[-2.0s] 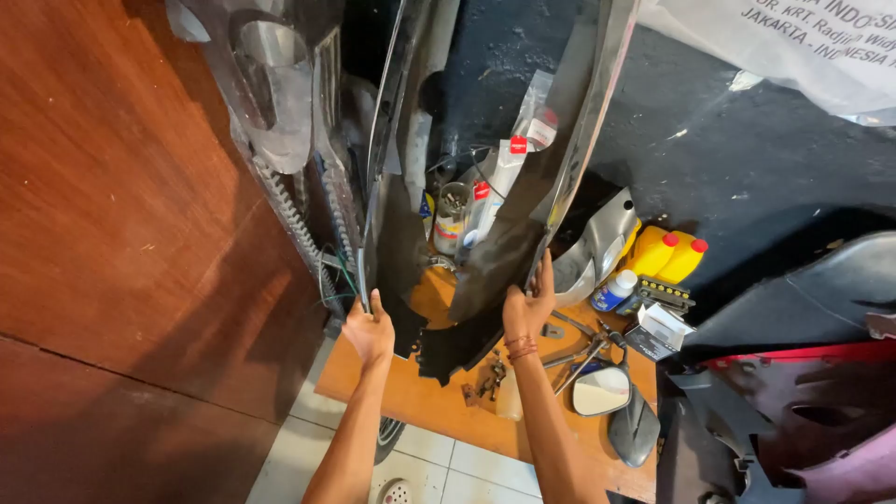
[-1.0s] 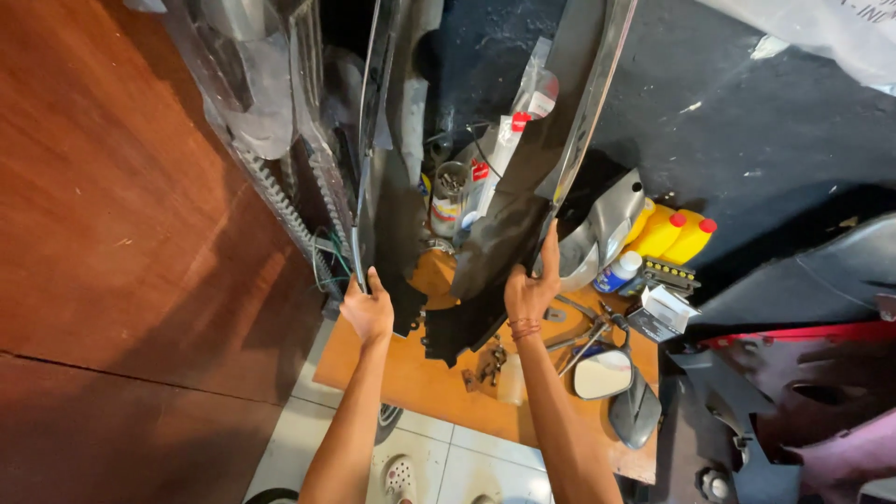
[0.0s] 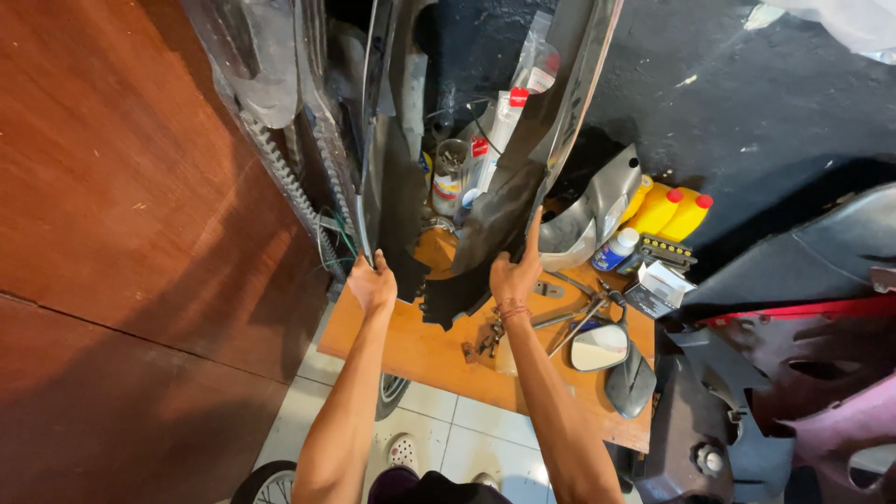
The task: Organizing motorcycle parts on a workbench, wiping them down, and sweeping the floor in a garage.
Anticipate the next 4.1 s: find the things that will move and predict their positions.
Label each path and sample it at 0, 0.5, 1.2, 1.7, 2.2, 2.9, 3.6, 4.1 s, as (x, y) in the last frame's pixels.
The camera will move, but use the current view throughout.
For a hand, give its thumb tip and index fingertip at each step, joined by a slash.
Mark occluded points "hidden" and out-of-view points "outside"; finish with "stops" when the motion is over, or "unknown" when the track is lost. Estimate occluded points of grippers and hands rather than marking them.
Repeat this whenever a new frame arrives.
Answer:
black fairing panel with orange and green stripes: (536, 154) (533, 159) (533, 161) (533, 162) (532, 161) (541, 162) (528, 184) (529, 182)
left hand: (376, 252)/(375, 263) (374, 256)/(376, 262) (378, 262)/(371, 251) (381, 272)/(379, 272) (382, 262)/(383, 274) (388, 266)/(388, 268) (405, 286)/(401, 295) (401, 290)/(400, 296)
right hand: (510, 256)/(543, 210) (519, 252)/(548, 205) (492, 271)/(518, 242) (497, 279)/(523, 250) (482, 285)/(501, 247) (500, 276)/(526, 245) (444, 315)/(464, 302) (438, 312)/(459, 293)

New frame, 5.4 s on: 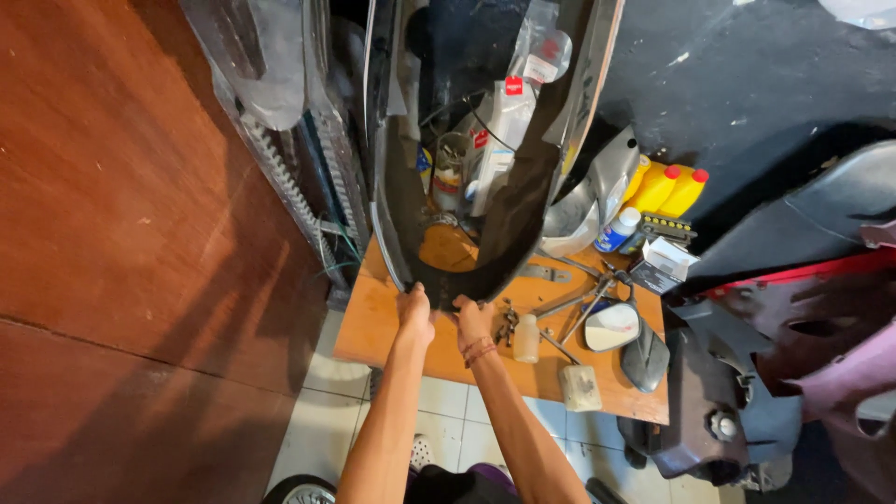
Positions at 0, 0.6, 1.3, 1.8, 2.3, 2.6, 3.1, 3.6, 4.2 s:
black fairing panel with grey trim: (393, 168) (391, 168) (389, 165) (387, 164) (383, 166) (385, 192) stops
black fairing panel with orange and green stripes: (543, 157) (535, 162) (535, 160) (534, 164) (530, 169) (533, 179) stops
square translucent plastic container: (581, 388) (581, 388) (581, 388) (581, 388) (581, 388) (581, 388) (588, 363) (570, 374) (542, 365)
left hand: (420, 279)/(416, 289) (421, 280)/(416, 287) (414, 279)/(417, 284) (423, 287)/(414, 289) (425, 287)/(419, 301) (451, 312)/(459, 320) (541, 366)/(523, 365) (583, 384)/(558, 381) (539, 384)/(516, 384)
right hand: (449, 300)/(463, 284) (444, 297)/(456, 284) (440, 283)/(458, 284) (446, 279)/(462, 278) (447, 314)/(468, 297) (475, 338)/(492, 308) (568, 355)/(579, 336) (553, 395)/(580, 372) (543, 378)/(547, 348)

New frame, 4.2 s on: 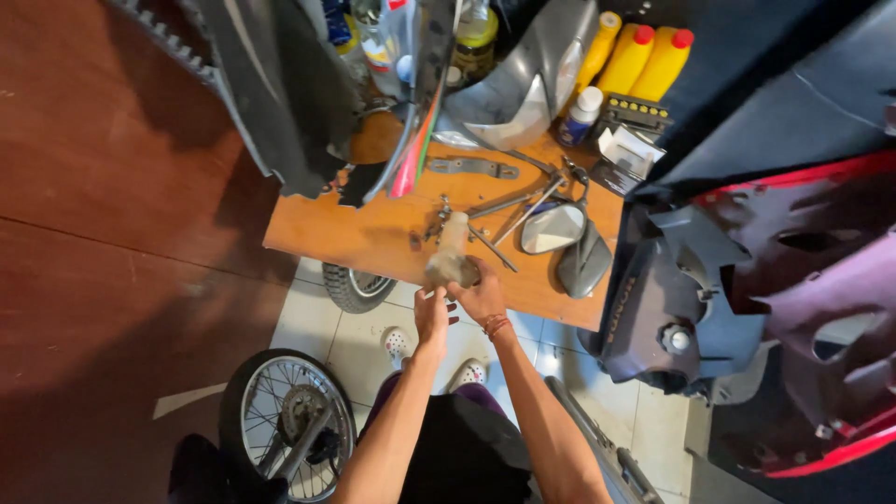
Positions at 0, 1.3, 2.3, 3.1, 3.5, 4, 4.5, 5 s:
square translucent plastic container: (449, 270) (396, 231) (377, 219) stops
black side mirror: (553, 228) (553, 228) (553, 228) (548, 224) (548, 217) (558, 215) (469, 258) (296, 304)
black side mirror: (582, 263) (582, 263) (583, 255) (570, 265) (573, 256) (586, 261) (512, 255) (315, 297)
left hand: (446, 289)/(433, 288) (371, 237)/(361, 228) (514, 270)/(511, 264) (545, 258)/(531, 219) (536, 233)/(536, 218) (557, 247)/(538, 229) (476, 288)/(473, 290) (321, 325)/(321, 316)
right hand: (448, 283)/(465, 254) (400, 235)/(413, 224) (565, 253)/(596, 253) (570, 250)/(598, 246) (586, 246)/(601, 247) (599, 242)/(606, 250) (498, 265)/(533, 242) (308, 323)/(307, 288)

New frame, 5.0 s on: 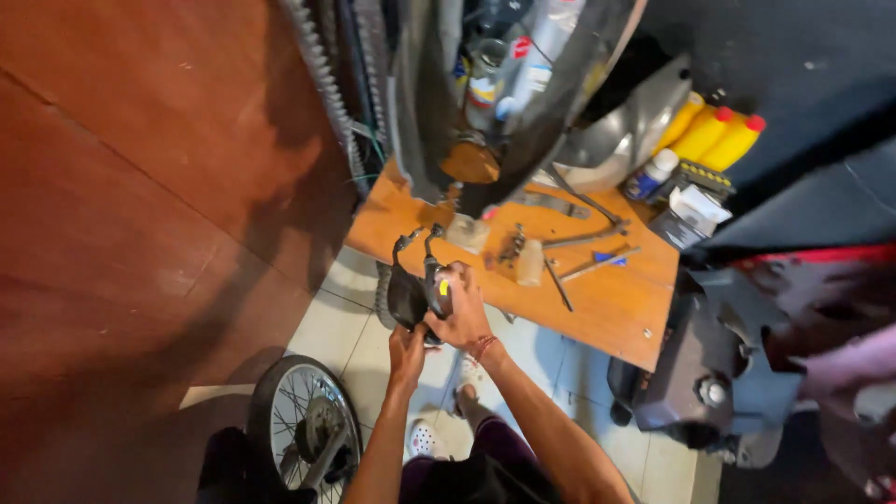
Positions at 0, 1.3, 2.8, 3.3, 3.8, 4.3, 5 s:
black side mirror: (406, 297) (374, 226) (408, 278) (443, 253) (476, 233) (494, 233) (521, 234)
black side mirror: (440, 290) (402, 201) (420, 214) stops
left hand: (426, 320)/(420, 314) (391, 236)/(358, 227) (407, 306)/(386, 280) (426, 264)/(430, 245) (460, 261)/(467, 244) (473, 259)/(474, 236) (481, 257)/(453, 229)
right hand: (428, 314)/(437, 280) (395, 218)/(389, 207) (410, 238)/(441, 229) (483, 240)/(485, 244) (498, 226)/(527, 222) (514, 228)/(523, 220) (545, 228)/(556, 209)

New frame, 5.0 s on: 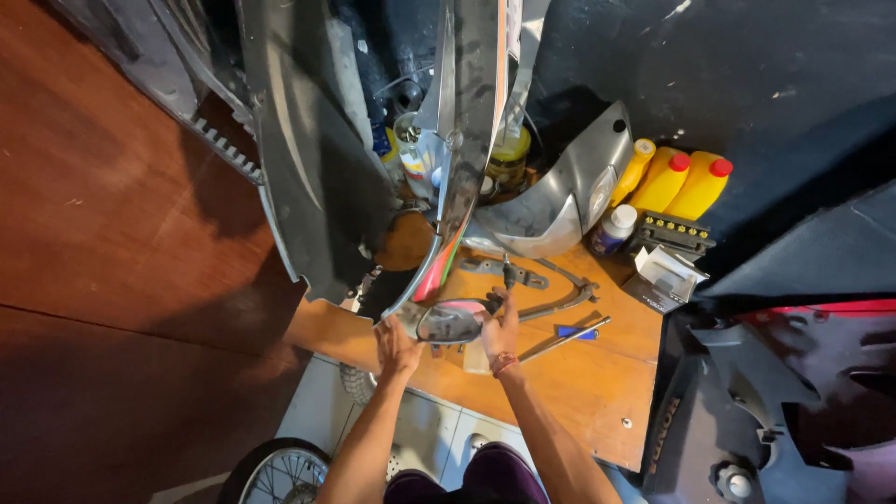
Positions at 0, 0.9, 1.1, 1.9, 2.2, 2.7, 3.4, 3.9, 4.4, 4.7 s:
square translucent plastic container: (398, 330) (372, 352) (375, 351) (364, 350) (353, 345) (352, 336) (346, 323) (316, 309) (312, 296) (295, 291)
black side mirror: (452, 322) (416, 323) (417, 323) (410, 322) stops
left hand: (425, 341)/(391, 313) (395, 368)/(355, 340) (394, 369)/(357, 339) (389, 355)/(344, 342) (378, 354)/(334, 348) (374, 349)/(336, 336) (357, 340)/(334, 320) (306, 338)/(300, 318) (313, 316)/(293, 303) (314, 315)/(289, 297)
right hand: (479, 312)/(494, 287) (435, 316)/(452, 299) (440, 316)/(458, 300) (431, 319)/(441, 307) (432, 322)/(433, 315) (418, 336)/(417, 325) (391, 347)/(391, 332) (336, 356)/(337, 337) (346, 352)/(349, 334) (395, 345)/(403, 332)

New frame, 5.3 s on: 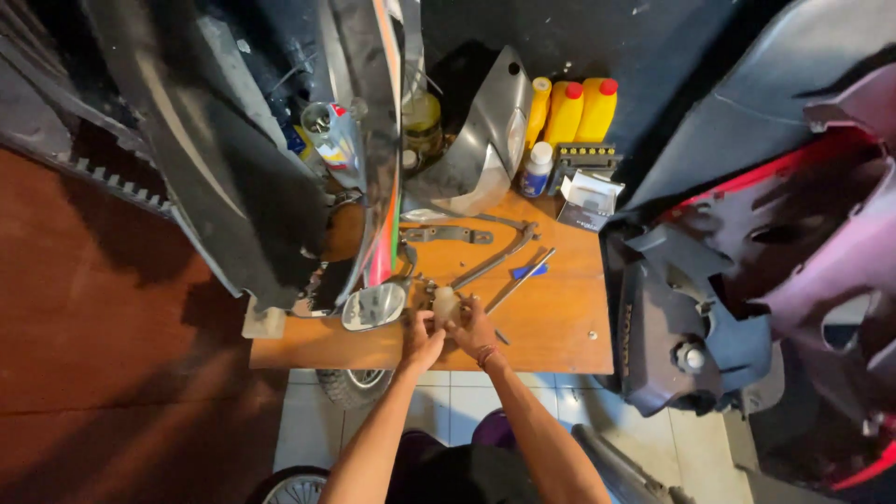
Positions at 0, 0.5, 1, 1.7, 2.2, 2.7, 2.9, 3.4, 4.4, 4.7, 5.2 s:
small translucent plastic bottle: (445, 305) (496, 297) (589, 256) (556, 218) (554, 189) (551, 191) (548, 195) stops
small open cardboard box: (588, 200) (588, 200) (588, 200) (588, 200) (583, 195) (589, 180) (582, 184) stops
blue lighter: (529, 272) (529, 272) (529, 272) (529, 272) (529, 272) (529, 272) (529, 272) (536, 274) (538, 273) (551, 279) (579, 305)
left hand: (444, 331)/(434, 314) (486, 326)/(480, 293) (575, 295)/(583, 250) (552, 252)/(547, 215) (560, 234)/(552, 192) (559, 232)/(544, 197) (547, 235)/(540, 201) (526, 293)/(531, 278) (535, 336)/(533, 309) (551, 323)/(545, 292) (547, 344)/(545, 324)
right hand: (445, 323)/(460, 302) (500, 306)/(495, 277) (582, 264)/(599, 239) (569, 234)/(575, 213) (572, 227)/(572, 224) (602, 202)/(609, 193) (592, 208)/(607, 196) (544, 283)/(543, 267) (536, 287)/(545, 280) (559, 280)/(564, 281) (588, 291)/(577, 290)

